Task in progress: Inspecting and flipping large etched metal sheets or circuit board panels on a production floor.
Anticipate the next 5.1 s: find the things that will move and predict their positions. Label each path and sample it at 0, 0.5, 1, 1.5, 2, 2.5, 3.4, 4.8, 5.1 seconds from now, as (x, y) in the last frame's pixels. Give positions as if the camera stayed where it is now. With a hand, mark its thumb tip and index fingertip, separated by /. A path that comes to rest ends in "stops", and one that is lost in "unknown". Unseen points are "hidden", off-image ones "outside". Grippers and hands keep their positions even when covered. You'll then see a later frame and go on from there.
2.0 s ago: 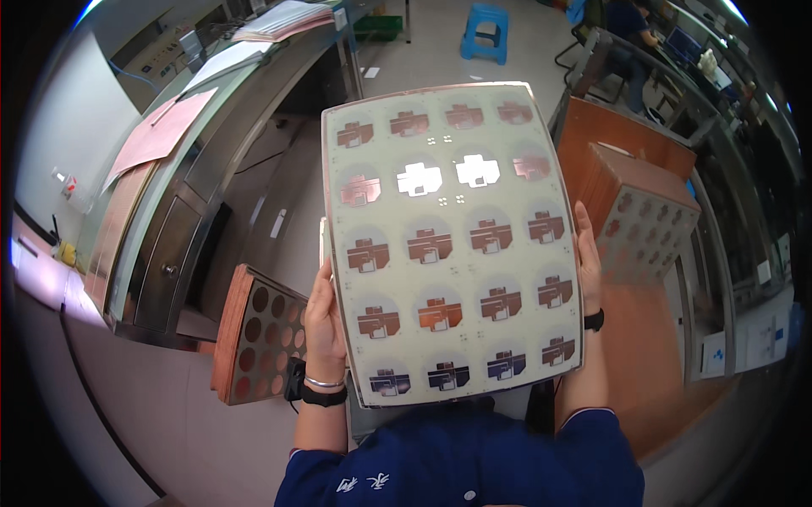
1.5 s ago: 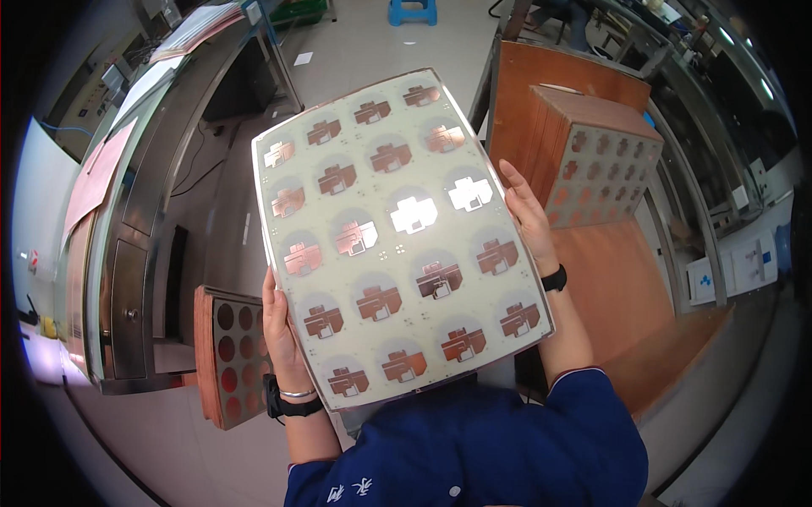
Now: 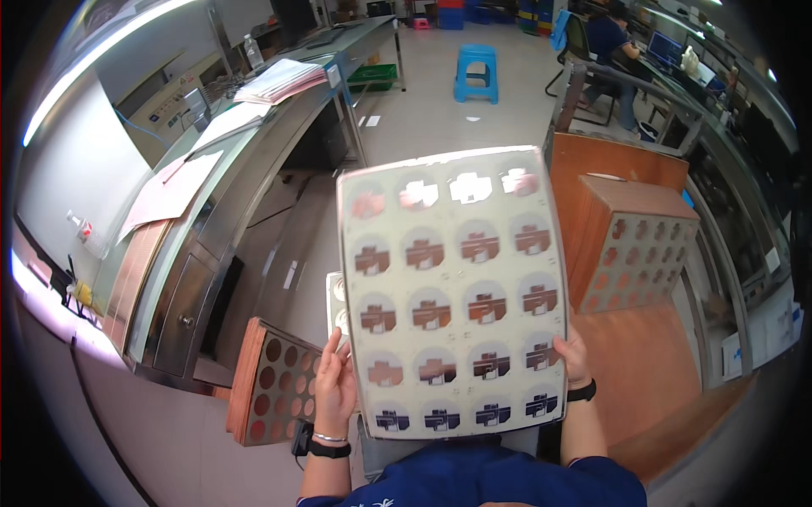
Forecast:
green circuit panel with copper circles: (457, 300) (665, 263) (665, 329) (651, 333) (633, 304) (636, 266) (647, 258) (641, 257) (641, 257)
green circuit panel with copper circles: (337, 302) (337, 302) (337, 302) (337, 302) (337, 302) (337, 302) (337, 302) (412, 330) (411, 333)
left hand: (333, 356)/(336, 333) (350, 381)/(360, 369) (339, 450)/(350, 448) (353, 444)/(362, 449) (362, 411)/(371, 417) (363, 411)/(372, 417) (370, 408)/(378, 414) (333, 382)/(335, 371) (332, 385)/(328, 368)
right hand: (557, 337)/(544, 316) (685, 340)/(677, 324) (690, 341)/(686, 334) (676, 339)/(682, 330) (674, 278)/(682, 281) (640, 224)/(661, 230) (602, 242)/(623, 224) (531, 326)/(539, 306) (531, 325)/(538, 304)

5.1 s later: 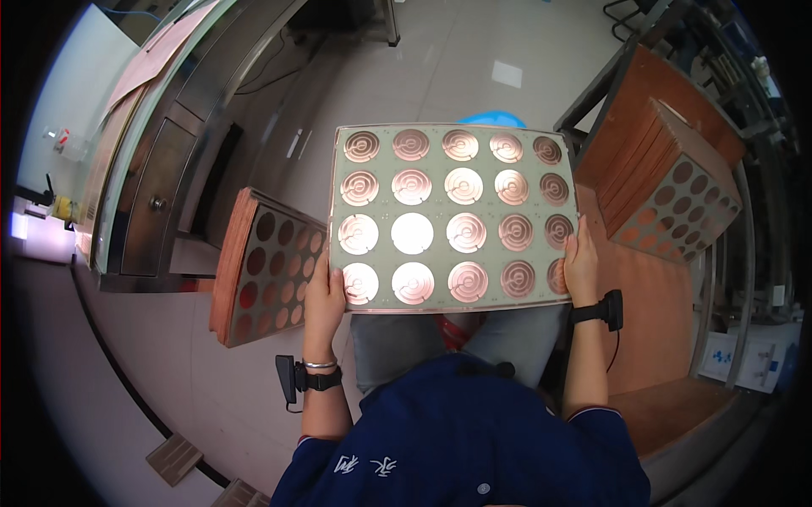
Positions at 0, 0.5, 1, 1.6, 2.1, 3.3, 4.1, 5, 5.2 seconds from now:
green circuit panel with copper circles: (457, 215) (465, 195) (479, 235) (463, 205) (469, 231) (501, 173) (472, 258) (467, 243) (481, 276)
left hand: (334, 270)/(331, 247) (313, 292)/(308, 256) (245, 287)/(273, 243) (345, 263)/(365, 239) (344, 256)/(364, 236) (332, 287)/(364, 256) (301, 278)/(318, 268) (278, 274)/(286, 255) (277, 284)/(267, 266)
right hand: (572, 237)/(583, 216) (597, 241)/(593, 223) (614, 287)/(605, 265) (631, 286)/(614, 262) (611, 295)/(595, 277) (604, 256)/(598, 231) (640, 275)/(633, 257) (636, 276)/(633, 257) (673, 264)/(669, 245)

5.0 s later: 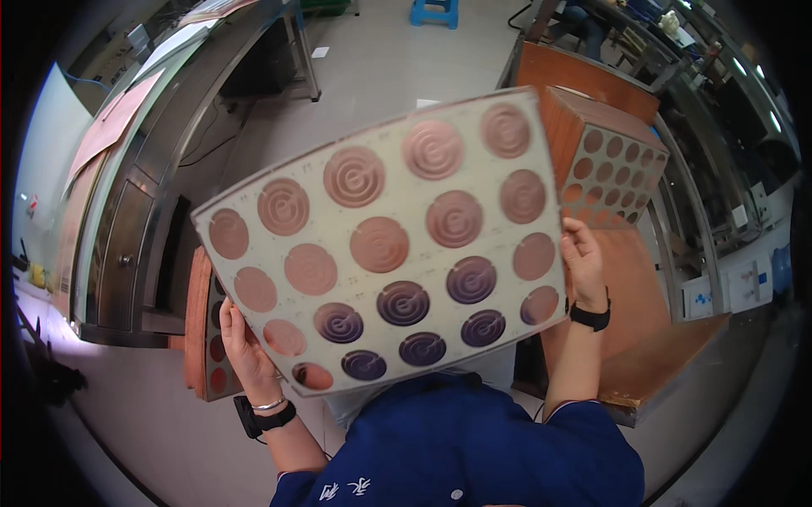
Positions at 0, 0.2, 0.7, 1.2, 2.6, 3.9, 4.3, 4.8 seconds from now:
green circuit panel with copper circles: (387, 253) (389, 272) (399, 255) (358, 195) (320, 170) (674, 207) (628, 252) (614, 177)
left hand: (231, 311)/(236, 294) (230, 315)/(219, 299) (266, 289)/(267, 266) (340, 306)/(350, 275) (307, 327)/(305, 297) (358, 288)/(366, 272) (353, 285)/(361, 273) (359, 289)/(366, 279)
right hand: (559, 240)/(551, 226) (591, 217)/(582, 202) (580, 227)/(557, 226) (513, 252)/(506, 226) (495, 292)/(477, 268) (610, 249)/(615, 236) (583, 259)/(584, 258) (546, 192)/(574, 186)

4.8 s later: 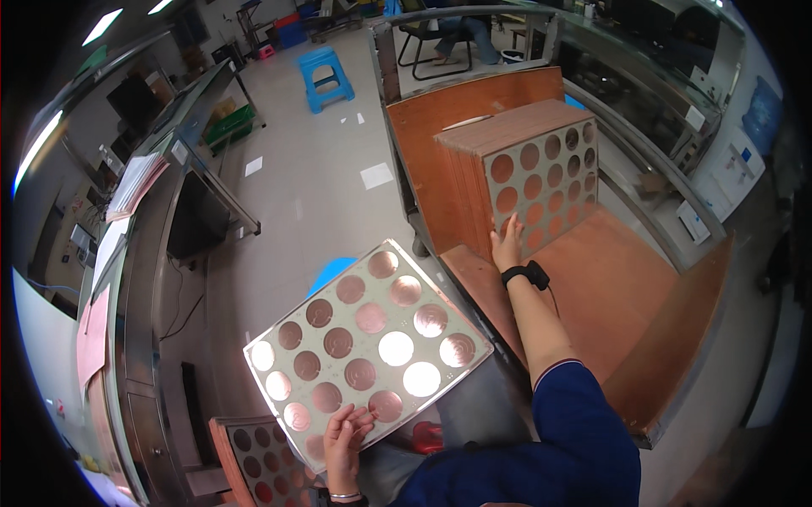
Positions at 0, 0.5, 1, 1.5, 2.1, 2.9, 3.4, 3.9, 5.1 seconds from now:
green circuit panel with copper circles: (364, 350) (361, 351) (365, 351) (356, 344) (387, 341) (339, 340) (343, 357) (383, 349) (369, 377)
left hand: (347, 421)/(351, 407) (287, 436)/(284, 426) (299, 442)/(301, 440) (289, 449)/(284, 437) (281, 463)/(275, 437) (299, 441)/(296, 421) (285, 448)/(288, 429) (278, 449)/(293, 423) (277, 457)/(283, 449)
right hand: (491, 234)/(515, 212) (477, 286)/(472, 269) (466, 328)/(456, 308) (472, 319)/(463, 301) (525, 296)/(506, 289) (499, 302)/(474, 296) (482, 339)/(465, 323) (474, 303)/(455, 304) (504, 311)/(486, 299)

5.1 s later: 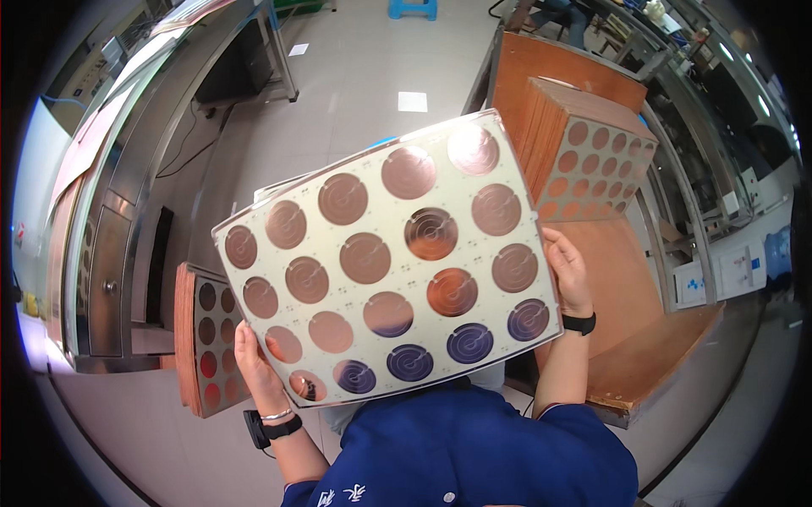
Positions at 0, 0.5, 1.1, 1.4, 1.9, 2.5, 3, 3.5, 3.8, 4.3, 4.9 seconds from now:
green circuit panel with copper circles: (381, 266) (382, 263) (403, 283) (375, 300) (337, 205) (334, 194) (320, 189) (338, 207) (417, 177) (641, 245) (616, 194)
left hand: (245, 326)/(255, 318) (232, 331)/(240, 319) (219, 310)/(226, 279) (243, 333)/(252, 304) (312, 323)/(319, 285) (312, 335)/(308, 301) (313, 347)/(306, 313) (311, 335)/(308, 305) (264, 304)/(268, 268) (284, 303)/(287, 274) (288, 300)/(290, 271)
right hand: (553, 247)/(536, 232) (551, 251)/(541, 233) (551, 239)/(552, 225) (545, 232)/(516, 221) (486, 257)/(476, 230) (470, 319)/(456, 286) (464, 323)/(446, 296) (465, 319)/(447, 293) (478, 307)/(464, 277) (599, 277)/(608, 266) (547, 204)/(575, 199)

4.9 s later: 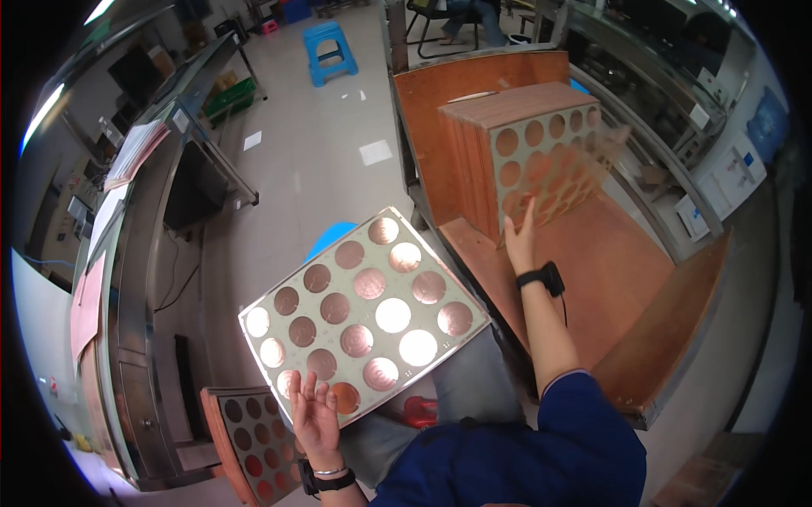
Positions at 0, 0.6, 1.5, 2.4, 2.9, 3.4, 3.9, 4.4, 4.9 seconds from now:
green circuit panel with copper circles: (565, 180) (549, 168) (535, 177) stops
green circuit panel with copper circles: (355, 322) (355, 322) (345, 330) (346, 333) (297, 309) (304, 334) (297, 336) (306, 329) (309, 338)
left hand: (298, 398)/(293, 373) (283, 408)/(277, 389) (291, 416)/(289, 407) (262, 438)/(254, 415) (278, 410)/(274, 383) (271, 401)/(271, 382) (266, 410)/(264, 388) (272, 421)/(272, 394) (259, 412)/(265, 400)
right hand: (509, 218)/(535, 199) (495, 207)/(510, 184) (446, 305)/(436, 282) (509, 257)/(493, 253) (466, 291)/(452, 290) (494, 282)/(468, 280) (489, 294)/(469, 298) (459, 258)/(446, 271) (462, 267)/(447, 277)

